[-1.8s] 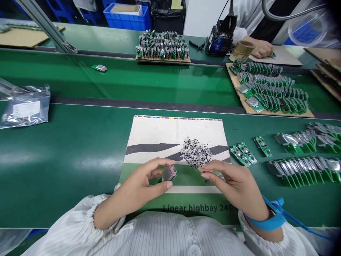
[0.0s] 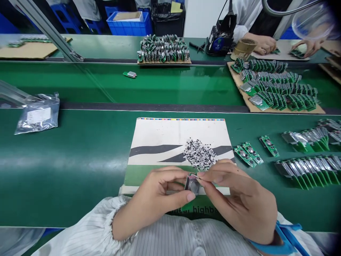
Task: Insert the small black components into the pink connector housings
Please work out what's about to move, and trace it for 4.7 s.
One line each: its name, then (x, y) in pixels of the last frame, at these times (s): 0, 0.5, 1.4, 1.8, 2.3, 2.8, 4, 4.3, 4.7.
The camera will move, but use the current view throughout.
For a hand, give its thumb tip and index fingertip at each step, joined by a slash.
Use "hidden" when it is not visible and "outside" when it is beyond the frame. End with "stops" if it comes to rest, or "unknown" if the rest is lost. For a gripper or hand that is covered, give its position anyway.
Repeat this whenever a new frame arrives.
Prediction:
green circuit board with silver cell: (192, 185) (192, 185) (192, 185) (190, 187) (201, 170) (257, 134) (259, 139) stops
green circuit board with silver cell: (130, 74) (130, 74) (130, 74) (130, 74) (130, 74) (173, 72) (187, 73) (182, 91) (208, 161)
small black component with leads: (196, 176) (194, 177) (194, 176) (194, 178) (198, 162) hidden hidden hidden hidden
small black component with leads: hidden hidden hidden hidden hidden hidden hidden (222, 141) (220, 161)
left hand: (196, 195)/(201, 190) (196, 195)/(202, 186) (193, 195)/(202, 184) (194, 195)/(203, 189) (197, 178)/(196, 156) (175, 79)/(176, 71) (190, 77)/(190, 73) (186, 97)/(184, 88) (202, 179)/(198, 169)
right hand: (209, 180)/(209, 177) (207, 181)/(200, 186) (204, 184)/(213, 171) (203, 184)/(212, 177) (199, 175)/(199, 168) (257, 134)/(256, 131) (218, 138)/(210, 141) (224, 144)/(222, 141) (227, 166)/(225, 169)

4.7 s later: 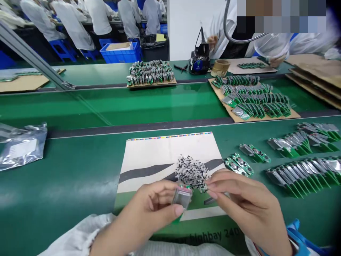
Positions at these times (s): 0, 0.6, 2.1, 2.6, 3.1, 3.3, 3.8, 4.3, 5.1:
green circuit board with silver cell: (182, 199) (190, 226) (192, 217) (194, 215) (191, 213) (192, 214) (194, 213) (198, 212) (273, 180)
small black component with leads: (205, 186) (197, 209) (197, 204) (197, 201) (194, 201) (194, 202) (195, 205) (196, 206) hidden
left hand: (189, 210)/(187, 195) (202, 246)/(199, 218) (201, 240)/(200, 221) (201, 237)/(207, 220) (198, 232)/(204, 213) (197, 232)/(202, 214) (194, 228)/(201, 213) (196, 222)/(201, 215) (225, 177)/(232, 172)
right hand: (213, 190)/(210, 196) (215, 213)/(227, 246) (213, 206)/(236, 228) (208, 213)/(229, 212) (207, 208)/(225, 204) (206, 211)/(225, 209) (205, 212)/(224, 219) (205, 209)/(218, 219) (273, 183)/(273, 181)

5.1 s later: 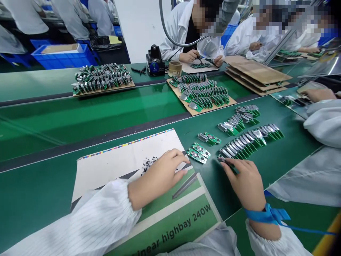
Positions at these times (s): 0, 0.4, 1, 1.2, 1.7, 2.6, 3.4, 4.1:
green circuit board with silver cell: (196, 156) (196, 156) (196, 161) (193, 160) (196, 164) (211, 166) (220, 163) (218, 162)
green circuit board with silver cell: (201, 150) (203, 150) (199, 148) (202, 148) (214, 161) (222, 159) stops
left hand: (184, 170)/(189, 164) (196, 159)/(198, 148) (189, 160)/(192, 156) (187, 157)/(192, 154) (191, 165)/(194, 162) (208, 167)/(216, 158) (202, 137)/(207, 133) (203, 138)/(206, 135)
right hand: (222, 162)/(224, 161) (216, 155)/(218, 154) (201, 153)/(205, 154) (203, 151)/(205, 153) (221, 165)/(220, 167) (217, 168)/(215, 169) (222, 164)/(223, 165) (222, 139)/(218, 139)

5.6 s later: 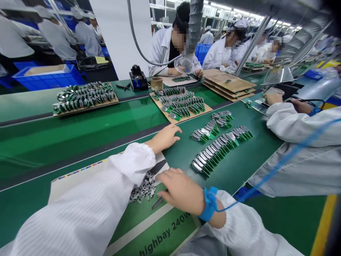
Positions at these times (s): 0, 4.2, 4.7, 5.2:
left hand: (179, 139)/(181, 134) (79, 205)/(87, 202) (26, 189)/(30, 189) outside
right hand: (158, 194)/(158, 184) (139, 193)/(139, 197) (136, 189)/(133, 193) (132, 184)/(132, 189)

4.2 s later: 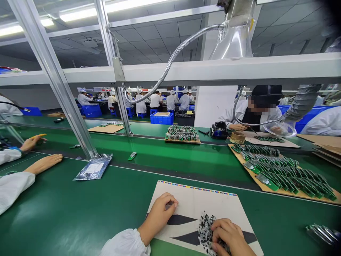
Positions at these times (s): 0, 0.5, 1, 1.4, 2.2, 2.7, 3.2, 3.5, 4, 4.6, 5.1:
green circuit board with silver cell: (132, 156) (132, 156) (146, 155) (152, 152) (204, 248) outside outside outside outside outside outside
small black component with leads: hidden hidden hidden (222, 219) (212, 248) (208, 253) (208, 255) (207, 255) outside outside outside
left hand: (176, 204)/(179, 206) (157, 172)/(156, 172) (148, 156)/(144, 153) (153, 154)/(151, 148) outside outside outside outside outside outside outside
right hand: (215, 240)/(215, 245) (218, 231)/(213, 234) (220, 222)/(216, 227) (226, 222)/(221, 218) (221, 255)/(217, 252) outside outside outside outside/(222, 247) outside outside

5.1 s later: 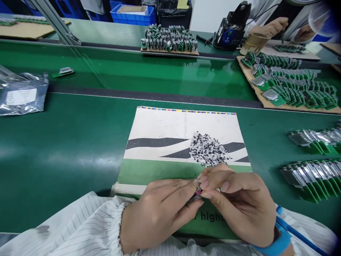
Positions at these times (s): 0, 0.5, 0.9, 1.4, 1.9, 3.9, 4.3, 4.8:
green circuit board with silver cell: (197, 192) (200, 189) outside (290, 132) (293, 134) stops
green circuit board with silver cell: (64, 72) (64, 72) (64, 72) (64, 72) (64, 72) hidden (191, 142) (198, 187)
small black component with leads: hidden hidden hidden hidden hidden (232, 137) (229, 133) (205, 158)
left hand: (198, 202)/(205, 192) (196, 195)/(209, 180) (183, 177)/(189, 157) (182, 170)/(189, 159) (176, 149)/(177, 147) unknown
right hand: (210, 191)/(224, 195) (203, 194)/(202, 184) (331, 121)/outside (288, 132)/(293, 131) (228, 157)/(226, 156) (235, 136)/(232, 135) (232, 135)/(226, 135) (213, 159)/(209, 163)

